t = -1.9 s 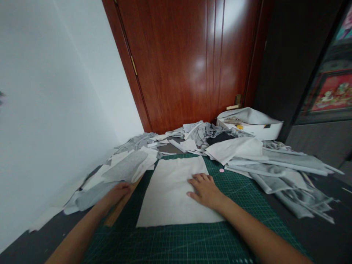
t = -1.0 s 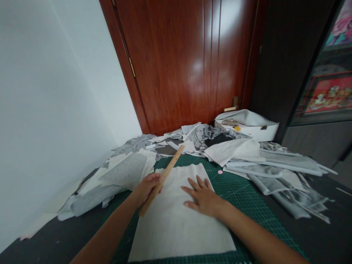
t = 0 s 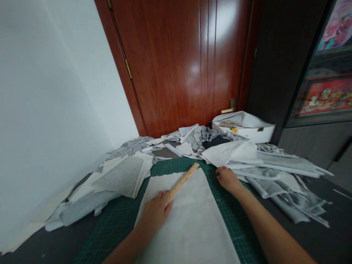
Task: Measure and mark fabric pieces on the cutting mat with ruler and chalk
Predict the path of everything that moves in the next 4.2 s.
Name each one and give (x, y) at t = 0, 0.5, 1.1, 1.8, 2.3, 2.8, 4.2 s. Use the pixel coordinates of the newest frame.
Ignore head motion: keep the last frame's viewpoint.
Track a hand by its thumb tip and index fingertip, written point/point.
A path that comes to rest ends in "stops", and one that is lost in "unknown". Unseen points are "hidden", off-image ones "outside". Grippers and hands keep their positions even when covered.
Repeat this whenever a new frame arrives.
white fabric sheet: (182, 211) (183, 212) (188, 221) (188, 225) stops
wooden ruler: (177, 188) (179, 182) (186, 189) (181, 184) stops
left hand: (170, 201)/(171, 195) (169, 185)/(175, 177) (177, 191)/(180, 185) (172, 187)/(173, 185) (171, 188)/(175, 185) (175, 192)/(180, 187) (179, 194)/(181, 184)
right hand: (220, 176)/(216, 173) (220, 176)/(217, 174) (219, 173)/(216, 172) (204, 181)/(198, 183) (218, 173)/(212, 172) (211, 181)/(209, 176) (212, 181)/(210, 177)

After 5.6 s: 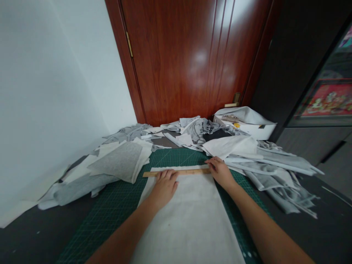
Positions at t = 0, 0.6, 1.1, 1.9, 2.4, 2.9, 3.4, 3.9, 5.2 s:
white fabric sheet: (185, 211) (185, 211) (185, 211) (185, 211) (185, 211) (185, 211) (185, 211) (185, 211) (181, 185)
wooden ruler: (179, 172) (179, 174) (181, 174) (180, 174) (179, 173) (178, 172) (179, 172) (177, 173) (202, 135)
pink tailor's chalk: hidden (168, 166) (151, 171) (166, 169) (195, 167) (219, 163) hidden hidden hidden
left hand: (177, 182)/(180, 174) (175, 185)/(172, 175) (175, 188)/(172, 179) (175, 186)/(172, 176) (174, 185)/(171, 176) (173, 184)/(171, 175) (173, 183)/(171, 175) (165, 173)/(170, 169) (182, 184)/(184, 172)
right hand: (209, 165)/(204, 164) (169, 166)/(168, 167) (152, 171)/(152, 170) (168, 170)/(166, 170) (196, 168)/(195, 169) (221, 164)/(218, 165) (218, 164)/(215, 162) (208, 174)/(204, 171) (223, 156)/(224, 158)

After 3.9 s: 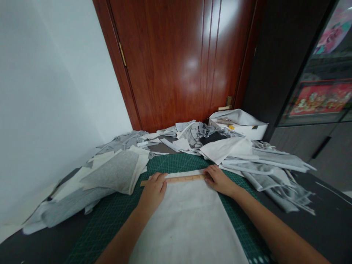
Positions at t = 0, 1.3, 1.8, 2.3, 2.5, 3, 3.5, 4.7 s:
white fabric sheet: (185, 216) (182, 193) (181, 183) stops
wooden ruler: (177, 180) (200, 140) (181, 168) (181, 198) (184, 200) (181, 206) (181, 207) (182, 211)
left hand: (165, 181)/(169, 176) (183, 191)/(184, 178) (159, 175)/(164, 174) (158, 193)/(160, 191) (157, 200)/(158, 199) (155, 208)/(156, 207) (156, 210)/(156, 207) (155, 213)/(154, 213)
right hand: (207, 178)/(204, 176) (221, 159)/(223, 161) (212, 171)/(213, 172) (211, 191)/(214, 192) (215, 195)/(216, 196) (211, 206)/(209, 200) (213, 206)/(209, 202) (214, 209)/(210, 205)

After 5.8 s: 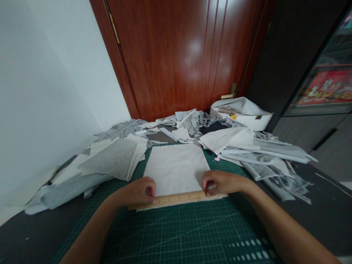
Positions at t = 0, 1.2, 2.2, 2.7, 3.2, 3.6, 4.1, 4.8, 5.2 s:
pink tailor's chalk: (217, 158) (217, 158) (216, 158) (195, 167) (149, 191) (142, 198) (148, 197) (207, 189) (188, 189)
left hand: (152, 203)/(150, 200) (177, 199)/(180, 200) (158, 191)/(158, 193) (184, 243)/(184, 210) (177, 227)/(178, 206) (177, 228)/(178, 209) (176, 226)/(177, 207) stops
right hand: (210, 197)/(206, 193) (210, 195)/(206, 190) (217, 158)/(215, 159) (197, 167)/(196, 168) (151, 192)/(151, 192) (143, 197)/(142, 197) (151, 196)/(148, 198) (208, 187)/(207, 194) (233, 181)/(231, 187)

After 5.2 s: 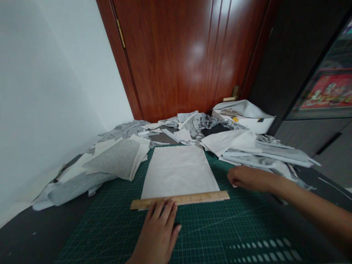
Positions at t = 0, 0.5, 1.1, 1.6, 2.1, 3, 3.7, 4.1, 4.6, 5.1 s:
wooden ruler: (180, 199) (181, 201) (182, 201) (179, 201) (179, 201) (180, 200) (178, 200) (172, 198) (176, 169) (200, 153)
pink tailor's chalk: (190, 189) (168, 188) (143, 197) (179, 193) (202, 190) (214, 188) (218, 165) stops
left hand: (179, 225)/(180, 206) (179, 226)/(179, 205) (180, 227)/(179, 207) (180, 224)/(179, 204) (180, 222)/(183, 203) (208, 220)/(207, 202) (196, 201)/(201, 199) (192, 197)/(196, 195) (175, 172)/(181, 169) (150, 167)/(151, 165)
right hand: (234, 183)/(232, 189) (170, 188)/(169, 188) (144, 198)/(143, 197) (181, 194)/(178, 195) (201, 191)/(201, 192) (214, 188)/(211, 192) (221, 163)/(217, 164) (210, 163)/(207, 165) (199, 171)/(194, 170) (209, 161)/(204, 164)

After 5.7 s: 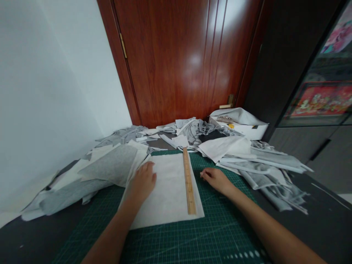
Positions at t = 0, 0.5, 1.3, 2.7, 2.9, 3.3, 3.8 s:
white fabric sheet: (165, 186) (163, 188) (162, 194) stops
wooden ruler: (188, 177) (187, 177) (186, 185) (188, 187) stops
left hand: (152, 173)/(153, 165) (175, 184)/(177, 173) (175, 193)/(176, 182) (186, 189)/(193, 176) (183, 191)/(195, 176) stops
right hand: (200, 173)/(201, 180) (192, 176)/(191, 177) (197, 187)/(195, 179) (192, 160)/(191, 156) (192, 160)/(190, 157) (194, 169)/(193, 166) (195, 175)/(194, 170)

